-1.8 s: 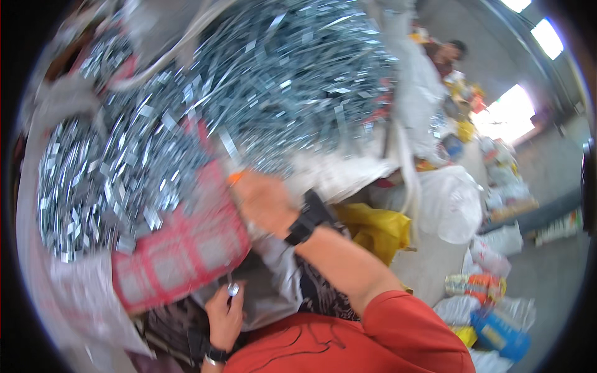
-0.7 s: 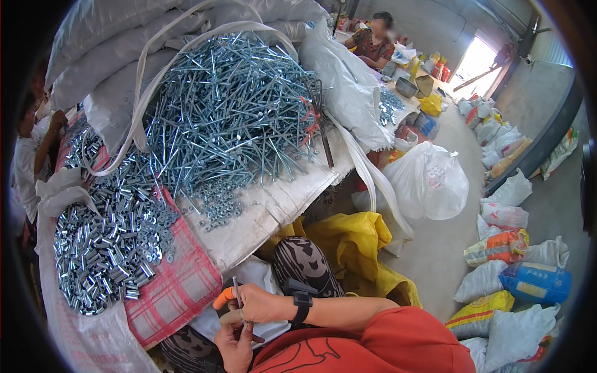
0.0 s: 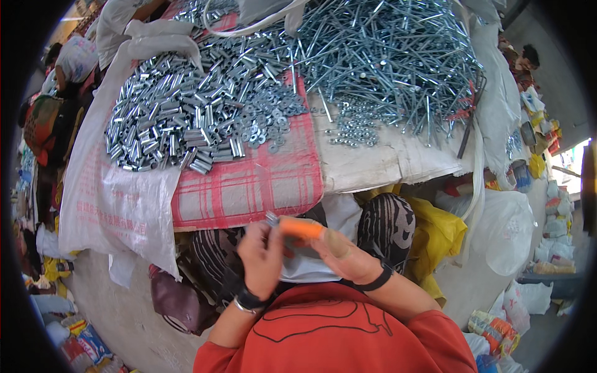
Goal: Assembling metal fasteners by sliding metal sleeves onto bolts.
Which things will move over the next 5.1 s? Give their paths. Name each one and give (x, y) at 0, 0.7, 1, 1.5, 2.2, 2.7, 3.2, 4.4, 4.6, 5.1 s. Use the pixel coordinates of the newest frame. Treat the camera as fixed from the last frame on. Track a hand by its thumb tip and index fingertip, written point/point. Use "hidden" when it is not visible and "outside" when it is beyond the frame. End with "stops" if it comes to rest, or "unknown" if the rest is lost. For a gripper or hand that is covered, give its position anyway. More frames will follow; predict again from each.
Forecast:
steel bolt with sleeve and washer: (271, 220) (300, 212) hidden hidden hidden hidden hidden hidden hidden hidden
long steel bolt: (326, 104) (318, 101) (322, 99) (355, 148) (343, 153) (291, 206) (283, 241) (263, 205) (258, 207) (270, 209)
handful of metal sleeves: hidden hidden hidden (198, 164) (214, 155) (227, 209) (275, 245) (271, 246) (264, 246) (274, 246)
left hand: (284, 234)/(279, 237) (295, 246)/(294, 249) (252, 233)/(252, 221) (201, 175)/(202, 160) (220, 173)/(224, 161) (235, 208)/(237, 203) (262, 247)/(267, 233) (285, 239)/(289, 223) (279, 239)/(283, 225) (288, 241)/(292, 227)
right hand: (325, 231)/(287, 224) (332, 114)/(330, 100) (345, 107)/(339, 99) (379, 166)/(372, 149) (337, 170)/(337, 156) (318, 226)/(307, 203) (320, 246)/(302, 231) (334, 147)/(339, 142) (328, 127)/(329, 120) (321, 149)/(317, 143)

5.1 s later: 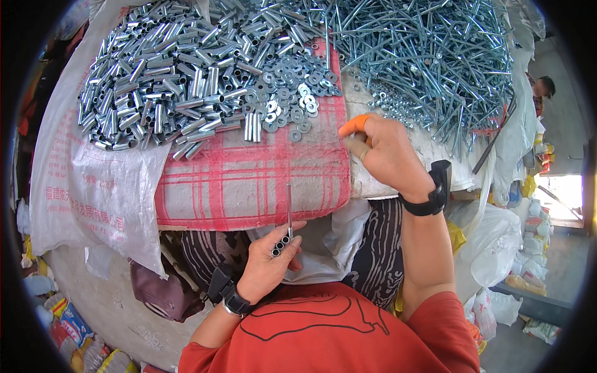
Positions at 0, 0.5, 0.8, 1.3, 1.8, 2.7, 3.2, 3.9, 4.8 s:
long steel bolt: (289, 211) (294, 210) (307, 211) (325, 223) (325, 226) (330, 236) (295, 234) (318, 219) hidden
handful of metal sleeves: (281, 245) (284, 244) (290, 246) (300, 257) (300, 253) (302, 262) (275, 250) (295, 264) (297, 260)
flat metal washer: hidden (339, 90) (335, 159) (327, 219) (313, 239) (315, 247) (289, 231) (309, 237) hidden
small hex nut: hidden hidden hidden hidden hidden (352, 228) (303, 234) (317, 236) hidden
left hand: (299, 242)/(302, 224) (302, 241)/(306, 224) (308, 244)/(313, 228) (313, 250)/(321, 232) (316, 249)/(324, 235) (311, 258)/(320, 240) (307, 250)/(304, 251) (312, 257)/(311, 256) (303, 261)/(300, 253)
right hand: (354, 141)/(349, 133) (349, 98)/(346, 90) (342, 168)/(342, 159) (347, 221)/(348, 206) (356, 168)/(352, 155) (358, 237)/(351, 222) (334, 277)/(309, 228) (311, 249)/(316, 238) (351, 82)/(347, 76)

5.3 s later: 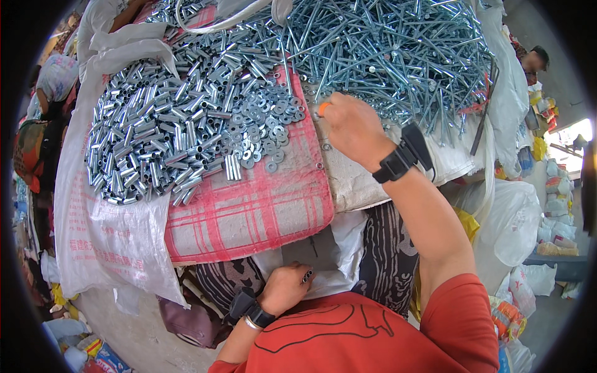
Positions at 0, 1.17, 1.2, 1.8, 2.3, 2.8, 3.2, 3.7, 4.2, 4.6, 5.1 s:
handful of metal sleeves: (306, 277) (286, 268) (286, 267) (296, 271) (263, 268) (269, 274) (274, 272) (274, 267) (282, 265) stops
long steel bolt: (322, 84) (361, 190) (362, 191) (321, 274) (292, 271) (280, 266) (276, 259) (292, 259) (294, 248) (296, 246) (292, 250)
flat metal washer: hidden hidden hidden hidden hidden hidden hidden (266, 156) (293, 221) (308, 236) (284, 256)
small hex nut: hidden hidden hidden hidden hidden hidden (313, 163) hidden hidden hidden (309, 239)
left hand: (312, 277)/(310, 271) (303, 274)/(306, 247) (301, 272)/(305, 246) (285, 275)/(296, 246) (277, 262)/(287, 251) (287, 264)/(292, 266) (291, 265)/(297, 256) (287, 260)/(291, 273) (296, 259)/(303, 258) (297, 260)/(301, 254) (290, 261)/(291, 252)
right hand: (330, 118)/(328, 117) (382, 202)/(383, 189) (382, 204)/(382, 190) (344, 276)/(328, 260) (307, 275)/(299, 263) (334, 182)/(331, 163) (316, 166)/(321, 159) (279, 156)/(277, 151) (298, 227)/(297, 220) (316, 239)/(313, 227) (311, 237)/(307, 233)

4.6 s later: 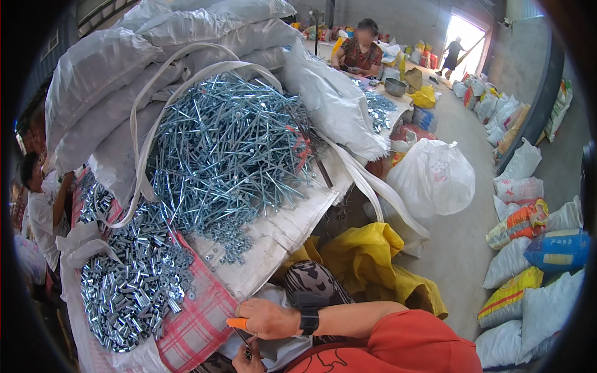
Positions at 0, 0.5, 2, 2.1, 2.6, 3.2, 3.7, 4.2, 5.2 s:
handful of metal sleeves: (248, 353) (250, 354) (252, 356) (252, 357) (246, 362) (237, 367) (244, 356) (265, 357) outside
long steel bolt: (241, 338) (246, 342) (253, 336) (253, 338) (245, 337) (229, 353) (238, 345) (253, 330) hidden
flat metal washer: (232, 327) (249, 349) (251, 349) (251, 350) (248, 352) (245, 348) (242, 346) hidden hidden
small hex nut: hidden (240, 329) (252, 324) (252, 326) (245, 343) hidden hidden (254, 344) hidden
left hand: (253, 347)/(256, 342) (254, 350)/(252, 344) (251, 352)/(249, 354) (250, 350)/(247, 348) (260, 353)/(262, 353) (246, 353)/(244, 349) (244, 349)/(242, 350) (265, 349)/(263, 348) (210, 366)/(206, 361)
right hand: (240, 327)/(231, 321) (238, 327)/(238, 326) (255, 327)/(246, 323) (259, 328)/(249, 325) (251, 349)/(251, 344) (240, 352)/(222, 341) (244, 335)/(230, 334) (252, 343)/(251, 332) (256, 257)/(255, 254)

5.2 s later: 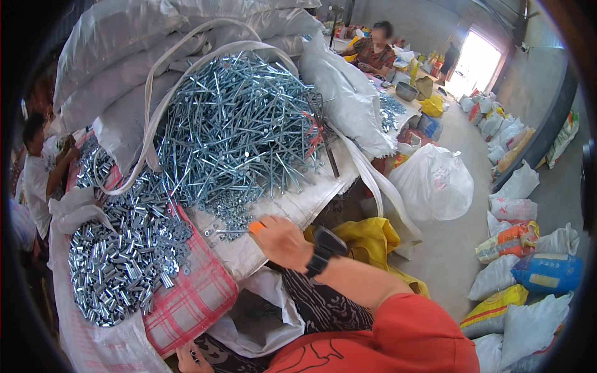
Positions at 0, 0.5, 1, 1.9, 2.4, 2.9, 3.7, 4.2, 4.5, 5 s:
handful of metal sleeves: (194, 356) hidden hidden hidden hidden hidden (242, 336) (248, 346) (246, 339) (240, 337)
long steel bolt: (235, 231) (275, 239) (273, 237) (274, 239) (272, 238) (268, 240) (269, 252) (272, 331) (269, 312) (334, 193)
left hand: (198, 348)/(193, 342) (195, 344)/(191, 341) (195, 345)/(189, 342) (195, 346)/(188, 341) (194, 347)/(188, 341) (192, 349)/(186, 345) (245, 328)/(250, 319) (258, 341)/(260, 337) (253, 332)/(260, 332) (250, 328)/(254, 323)
right hand: (258, 237)/(256, 233) (287, 246)/(289, 244) (285, 247)/(285, 242) (286, 248)/(285, 242) (286, 247)/(290, 249) (282, 248)/(285, 247) (282, 261)/(280, 257) (282, 326)/(270, 320) (269, 324)/(259, 322) (333, 206)/(319, 198)

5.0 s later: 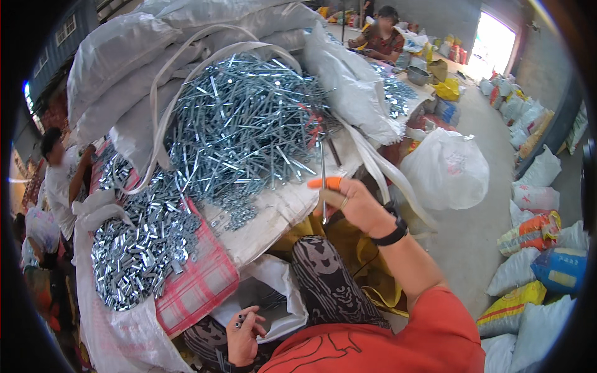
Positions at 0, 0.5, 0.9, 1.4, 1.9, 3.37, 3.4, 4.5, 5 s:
handful of metal sleeves: (240, 322) (242, 320) (238, 320) (254, 313) (254, 314) (255, 317) stops
long steel bolt: (324, 181) (302, 205) (279, 235) stops
left hand: (250, 313)/(255, 309) (253, 314)/(257, 305) (249, 314)/(253, 306) (264, 307)/(266, 300) (263, 309)/(265, 303) (264, 312)/(266, 305) stops
right hand: (322, 194)/(310, 186) (320, 225)/(311, 218) (295, 241)/(293, 237) (285, 240)/(290, 236) stops

